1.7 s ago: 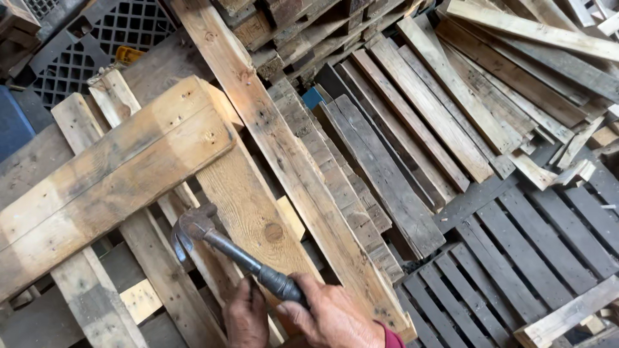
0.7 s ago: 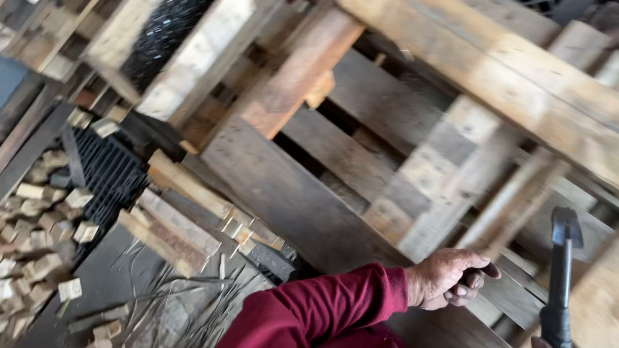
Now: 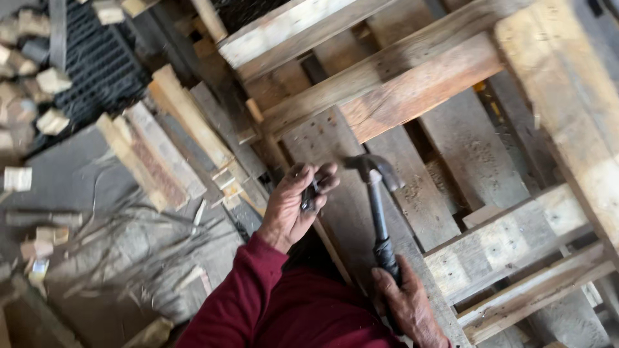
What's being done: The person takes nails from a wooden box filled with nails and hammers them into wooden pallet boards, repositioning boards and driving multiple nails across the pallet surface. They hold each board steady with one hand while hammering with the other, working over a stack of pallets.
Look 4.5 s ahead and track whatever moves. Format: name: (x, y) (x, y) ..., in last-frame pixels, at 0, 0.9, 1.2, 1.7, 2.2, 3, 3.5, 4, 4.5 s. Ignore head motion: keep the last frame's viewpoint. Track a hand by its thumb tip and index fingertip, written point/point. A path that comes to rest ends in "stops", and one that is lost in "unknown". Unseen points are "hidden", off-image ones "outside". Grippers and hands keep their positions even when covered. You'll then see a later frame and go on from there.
claw hammer with black grip: (379, 220) (448, 258) (395, 212) (405, 165) (444, 152) (469, 167) (493, 182) (419, 224) (399, 218)
handful of dark nails: (309, 193) (302, 108) (309, 111) (313, 108) (285, 95) (284, 101) (276, 112) (285, 200) (286, 192)
left hand: (307, 169)/(314, 169) (334, 116)/(334, 115) (337, 113)/(339, 105) (338, 107)/(340, 103) (291, 81)/(293, 90) (289, 92)/(286, 88) (265, 94)/(272, 93) (277, 176)/(283, 175) (282, 166)/(289, 171)
right hand: (376, 270)/(379, 260) (402, 295)/(397, 275) (391, 258)/(390, 263) (427, 207)/(403, 217) (459, 219)/(442, 233) (516, 257)/(475, 218) (411, 224)/(400, 211) (393, 273)/(385, 267) (379, 265)/(378, 261)

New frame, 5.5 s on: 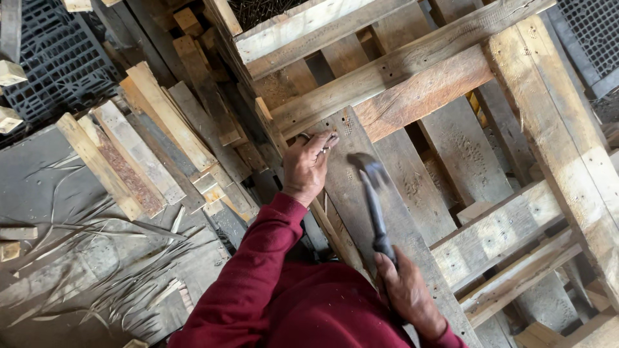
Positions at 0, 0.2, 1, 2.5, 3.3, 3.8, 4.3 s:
claw hammer with black grip: (377, 217) (398, 211) (368, 199) (593, 290) (370, 129) (347, 145) (367, 155)
handful of dark nails: (306, 138) (307, 139) hidden (285, 107) (279, 105) (277, 109) (285, 104)
left hand: (328, 143)/(334, 133) (327, 147)/(332, 137) (292, 89)/(292, 102) (291, 100)/(284, 103) (284, 97)/(285, 100) (283, 100)/(287, 103) (288, 97)/(290, 100)
right hand: (381, 257)/(380, 267) (399, 263)/(387, 263) (390, 235)/(381, 237) (554, 249)/(538, 220) (422, 171)/(415, 142) (408, 189)/(389, 166) (421, 206)/(407, 170)

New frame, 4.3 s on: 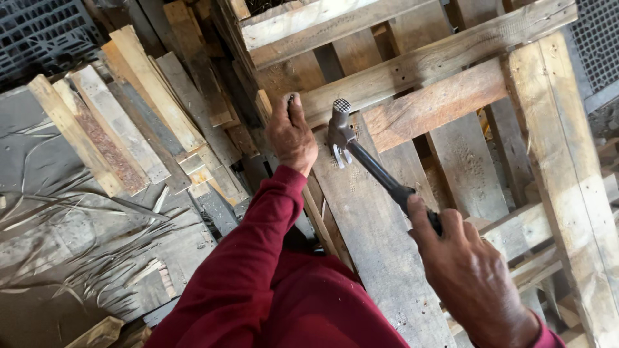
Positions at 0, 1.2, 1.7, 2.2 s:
claw hammer with black grip: (375, 169) (420, 147) (386, 258) (399, 229)
handful of dark nails: (291, 102) hidden hidden (288, 171)
left hand: (296, 95)/(296, 97) (330, 129)/(326, 124) (233, 76)/(238, 82) (282, 151)/(293, 147)
right hand: (425, 229)/(415, 190) (428, 183)/(422, 179) (386, 285)/(378, 283) (397, 277)/(390, 260)

